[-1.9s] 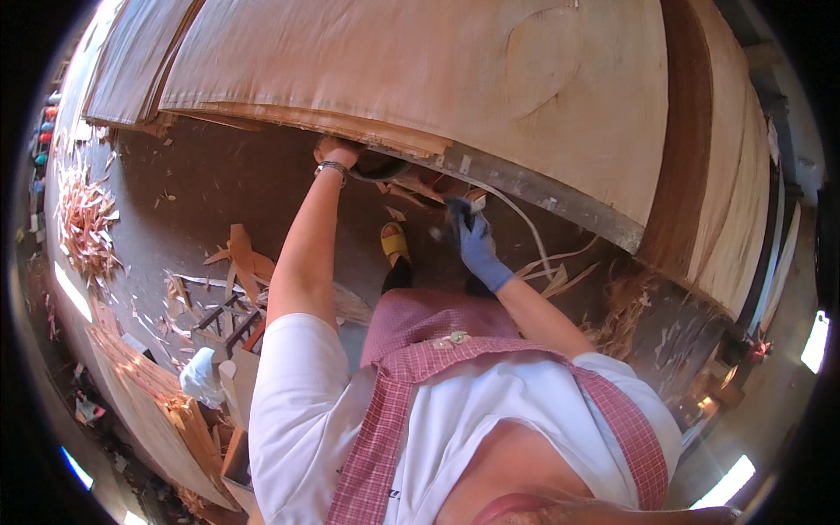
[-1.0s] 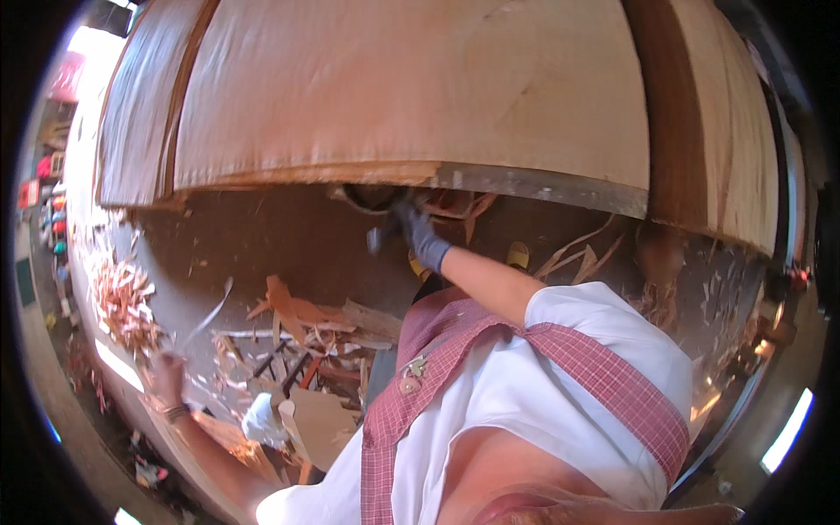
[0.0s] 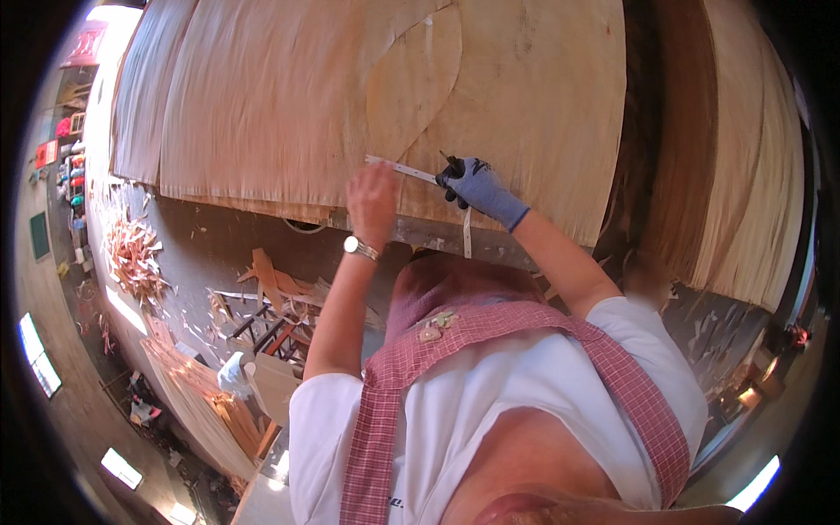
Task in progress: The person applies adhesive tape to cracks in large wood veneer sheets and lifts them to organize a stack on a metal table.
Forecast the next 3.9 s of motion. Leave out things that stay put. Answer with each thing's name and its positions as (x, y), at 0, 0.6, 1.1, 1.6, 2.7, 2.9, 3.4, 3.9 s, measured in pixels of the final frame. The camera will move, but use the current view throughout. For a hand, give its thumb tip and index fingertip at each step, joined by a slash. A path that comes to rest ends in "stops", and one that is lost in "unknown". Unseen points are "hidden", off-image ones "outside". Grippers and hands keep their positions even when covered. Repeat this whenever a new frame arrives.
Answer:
small dark knife: (453, 169) (438, 37) (458, 33) (494, 47) (697, 171) (732, 144) outside hidden
white paper tape strip: (465, 217) (453, 156) (465, 143) (477, 155) (651, 225) (701, 177) (721, 14) hidden
left hand: (396, 179)/(384, 161) (399, 145)/(388, 115) (408, 64)/(407, 41) (463, 69)/(467, 46) (451, 101)/(443, 77) (441, 107)/(433, 83) (451, 97)/(431, 76) outside
right hand: (439, 178)/(447, 183) (422, 48)/(427, 57) (449, 40)/(457, 35) (486, 50)/(496, 51) (692, 171)/(683, 169) (730, 132)/(725, 131) outside unknown

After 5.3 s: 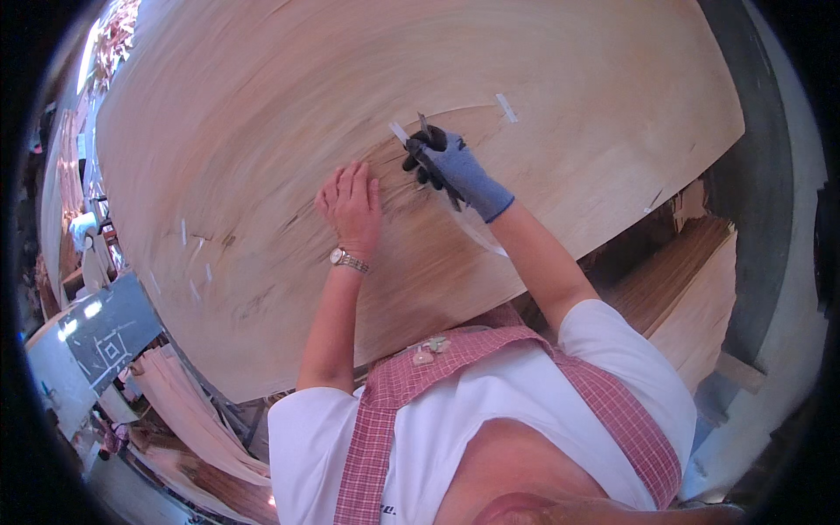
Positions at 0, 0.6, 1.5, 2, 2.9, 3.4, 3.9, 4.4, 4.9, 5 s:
small dark knife: (434, 152) (410, 160) (391, 162) (366, 166) (414, 165) (386, 161) (386, 180) (442, 266) (538, 260) (520, 256)
white paper tape strip: (466, 226) (422, 223) (455, 226) (430, 217) (438, 218) (398, 221) (405, 232) (336, 331) (382, 416) (380, 414)
left hand: (373, 181)/(366, 164) (367, 170)/(377, 148) (354, 206)/(340, 180) (362, 228)/(337, 202) (393, 212)/(363, 184) (347, 198)/(344, 169) (368, 190)/(367, 166) (374, 186)/(367, 158) (345, 307)/(313, 291) (333, 313)/(302, 299)
right hand: (408, 144)/(407, 149) (381, 154)/(386, 164) (379, 178)/(386, 172) (364, 190)/(370, 181) (402, 174)/(410, 164) (363, 171)/(371, 177) (379, 199)/(379, 190) (428, 277)/(435, 261) (528, 260)/(530, 251) (510, 258)/(512, 248)

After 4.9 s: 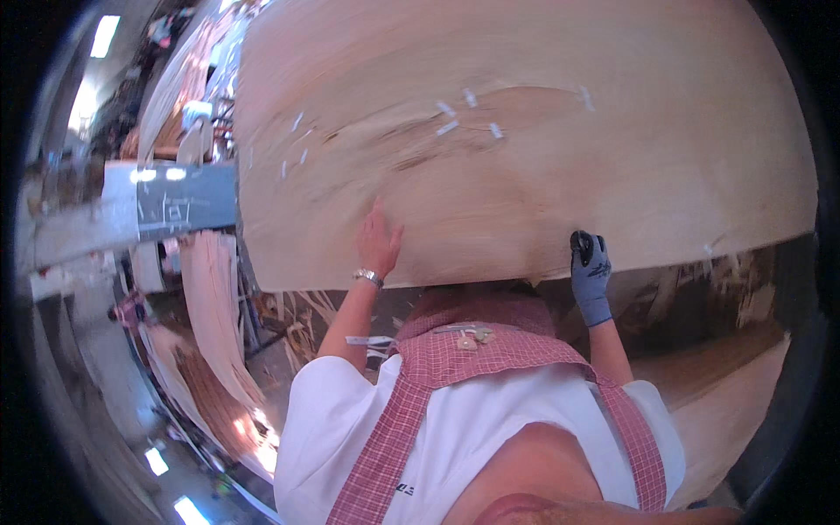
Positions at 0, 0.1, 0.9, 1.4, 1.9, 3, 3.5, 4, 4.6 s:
large wood veneer sheet: (486, 112) (486, 112) (486, 112) (338, 105) (351, 103) (370, 126) stops
small dark knife: (581, 245) (564, 231) (276, 238) (246, 199) (255, 214) (270, 199) (341, 174) (371, 149) (354, 114)
white paper tape strip: (374, 343) (374, 343) (265, 318) (253, 299) (291, 236) (244, 337) (286, 290) (290, 307) (297, 276)
narrow veneer strip: hidden hidden hidden hidden hidden (248, 181) (327, 186) (352, 133) (338, 135)
left hand: (394, 225)/(374, 201) (382, 228)/(362, 206) (233, 241)/(226, 242) (230, 220)/(228, 216) (285, 160)/(277, 142) (263, 230)/(270, 227) (321, 173)/(326, 172) (342, 209)/(344, 201) (339, 169)/(323, 148)
right hand: (572, 241)/(577, 234) (554, 229)/(559, 221) (272, 249)/(270, 232) (249, 216)/(248, 205) (262, 225)/(256, 215) (252, 196)/(262, 202) (322, 187)/(335, 189) (352, 134)/(358, 141) (347, 128)/(358, 130)

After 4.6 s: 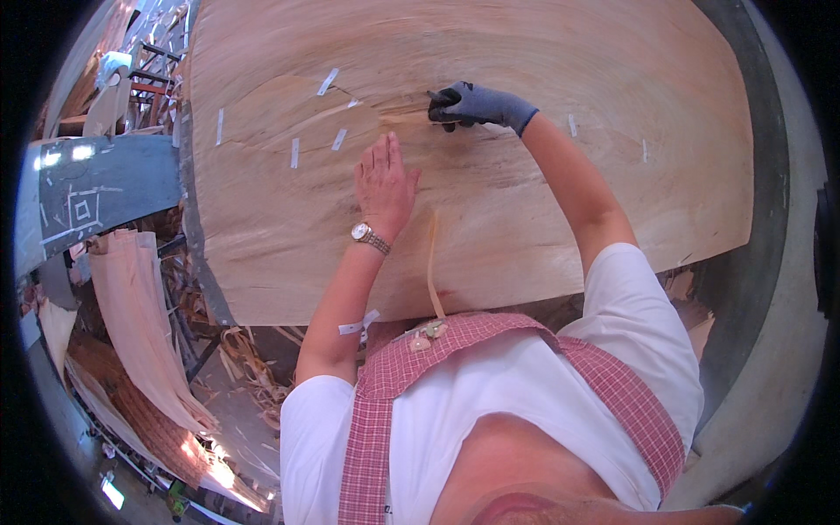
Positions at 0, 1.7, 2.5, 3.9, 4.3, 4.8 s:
small dark knife: (445, 100) (451, 92) (447, 110) (379, 247) (451, 233) (452, 142)
white paper tape strip: (360, 324) (372, 308) (374, 303) (346, 283) (394, 280) (425, 142)
narrow veneer strip: (409, 119) (420, 108) (412, 114) (558, 130) stops
left hand: (413, 171)/(395, 136) (427, 153)/(402, 121) (423, 152)/(404, 122) (399, 137)/(399, 126) (406, 139)/(404, 122) (402, 147)/(407, 119)
right hand: (435, 117)/(440, 121) (440, 105)/(447, 98) (436, 124)/(425, 109) (373, 282)/(366, 268) (426, 255)/(420, 246) (426, 133)/(426, 142)

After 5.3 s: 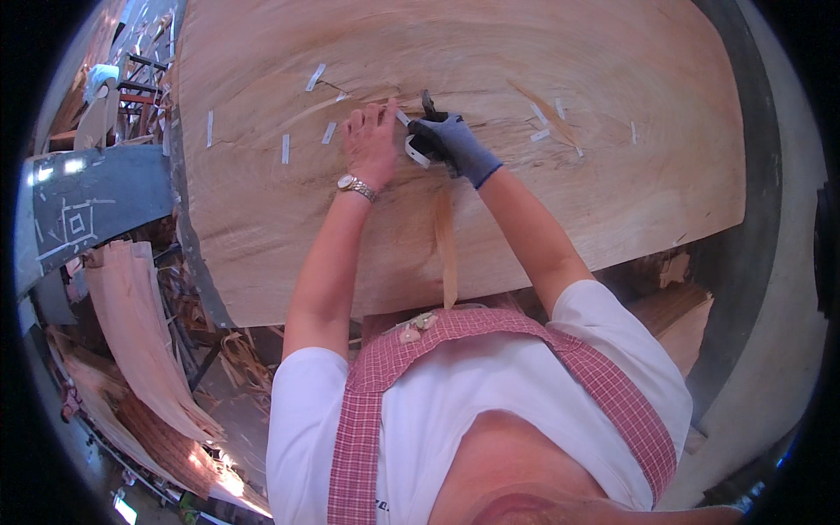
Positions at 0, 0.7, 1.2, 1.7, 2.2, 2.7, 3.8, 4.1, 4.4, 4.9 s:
small dark knife: (436, 123) (426, 98) (426, 135) (429, 132) (411, 133) (420, 138) (475, 129) (532, 101) (531, 103) (575, 242)
white paper tape strip: (412, 142) (419, 148) (387, 132) (386, 135) (385, 142) (381, 120) (372, 109) stops
narrow veneer strip: (545, 112) (545, 112) (545, 112) (545, 112) (545, 112) (545, 112) (545, 112) (537, 104) (533, 105) (571, 222)
narrow veneer strip: (446, 249) (446, 249) (446, 249) (446, 249) (446, 249) (446, 249) (446, 249) (446, 249) (446, 249) (466, 249)
left hand: (383, 131)/(395, 100) (383, 122)/(384, 110) (353, 107)/(358, 112) (352, 110)/(351, 116) (354, 103)/(352, 109) (360, 86)/(348, 82) (462, 155)/(474, 130) (461, 158)/(473, 130) (461, 155)/(472, 130) (468, 208)/(489, 192)
right hand: (412, 122)/(411, 127) (408, 117)/(414, 120) (406, 134)/(396, 141) (411, 135)/(405, 147) (402, 141)/(388, 148) (401, 141)/(400, 150) (482, 137)/(491, 132) (521, 108)/(532, 109) (524, 112)/(541, 112) (558, 236)/(567, 238)

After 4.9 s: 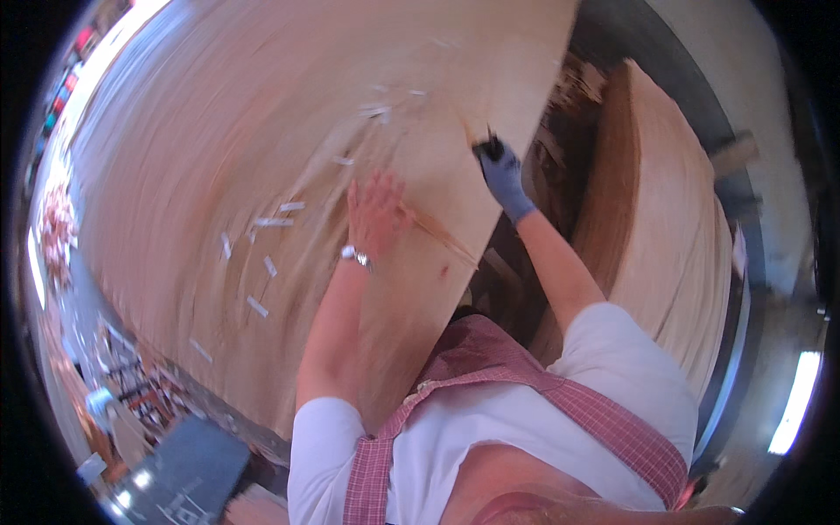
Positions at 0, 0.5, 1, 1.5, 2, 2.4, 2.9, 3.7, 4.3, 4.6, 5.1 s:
large wood veneer sheet: (302, 164) (302, 164) (302, 164) (302, 164) (302, 164) (235, 221) (311, 189) (356, 186) (432, 250) (537, 307) (615, 317)
small dark knife: (492, 143) (588, 419) (553, 458) (492, 432) (358, 450) (344, 451) (330, 453) (391, 484) (449, 505) (539, 521) (631, 495)
long bamboo pole: hidden (639, 371) (610, 406) (565, 304) (373, 306) (382, 292) (342, 341) hidden hidden hidden hidden
left hand: (404, 210)/(402, 185) (421, 348)/(425, 342) (336, 396)/(321, 375) (341, 399)/(328, 375) (134, 272)/(115, 265) (120, 259)/(108, 249) (175, 249)/(178, 243) (398, 384)/(400, 367) (374, 499)/(378, 491) (402, 473)/(412, 467) (474, 398)/(483, 397)
right hand: (478, 154)/(485, 148) (587, 423)/(589, 425) (547, 456)/(550, 457) (483, 427)/(488, 424) (349, 448)/(358, 440) (348, 490)/(353, 488) (320, 449)/(333, 446) (294, 386)/(309, 377) (452, 501)/(445, 492) (551, 517)/(546, 507) (643, 488)/(641, 479)

